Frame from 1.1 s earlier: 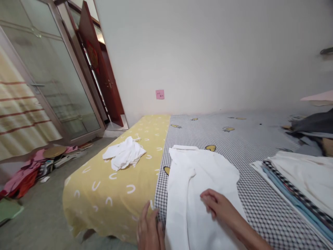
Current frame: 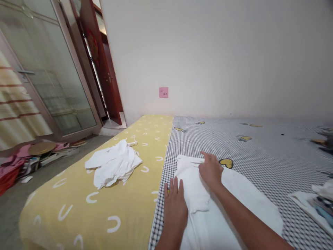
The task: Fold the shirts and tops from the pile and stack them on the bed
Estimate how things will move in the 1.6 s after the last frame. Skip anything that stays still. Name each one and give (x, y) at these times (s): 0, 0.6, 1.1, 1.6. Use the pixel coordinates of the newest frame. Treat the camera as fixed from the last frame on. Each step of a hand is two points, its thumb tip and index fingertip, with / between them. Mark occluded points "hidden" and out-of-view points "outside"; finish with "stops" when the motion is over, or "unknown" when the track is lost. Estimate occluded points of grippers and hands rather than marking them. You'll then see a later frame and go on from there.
left hand: (179, 195)/(182, 180) (176, 195)/(180, 180) (177, 192)/(180, 178) outside
right hand: (204, 163)/(202, 152) (176, 171)/(175, 161) (193, 208)/(186, 195) (199, 208)/(194, 184)

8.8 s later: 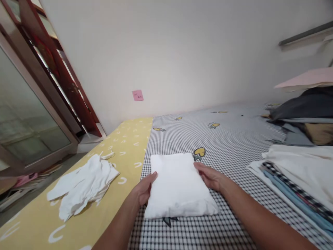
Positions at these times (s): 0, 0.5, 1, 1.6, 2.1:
left hand: (160, 172)/(161, 175) (159, 166)/(159, 170) (151, 164)/(146, 158) (170, 173)/(168, 163) (170, 174)/(168, 163)
right hand: (191, 164)/(190, 164) (192, 164)/(193, 159) (198, 160)/(198, 157) (197, 159)/(198, 152) (204, 178)/(199, 167)

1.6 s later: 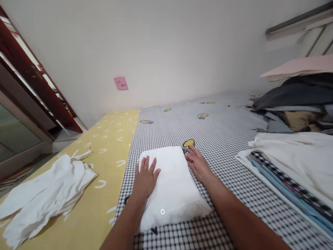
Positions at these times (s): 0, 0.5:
right hand: (186, 152)/(187, 145) (194, 175)/(188, 162)

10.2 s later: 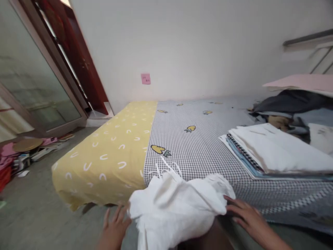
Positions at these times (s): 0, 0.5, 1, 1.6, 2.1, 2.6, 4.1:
white collared blouse with ties: (177, 207) (179, 210) (177, 211) (176, 215) (178, 212) (179, 205) (176, 202)
left hand: (120, 227)/(130, 220) (167, 208)/(163, 191) (149, 197)/(154, 194) (140, 208)/(137, 197) (150, 202)/(160, 201) (153, 204)/(158, 199) (150, 183)/(149, 182)
right hand: (232, 217)/(229, 207) (210, 204)/(211, 207) (217, 200)/(216, 199) (218, 218)/(212, 199) (212, 204)/(203, 188) (229, 181)/(222, 174) (199, 184)/(199, 178)

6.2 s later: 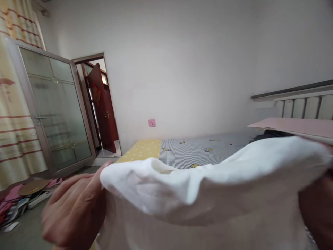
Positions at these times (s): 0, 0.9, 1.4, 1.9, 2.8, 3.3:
white collared blouse with ties: (203, 201) (179, 201) (178, 205) (180, 211) (179, 207) (180, 206)
left hand: (105, 181)/(112, 174) (147, 223)/(152, 210) unknown

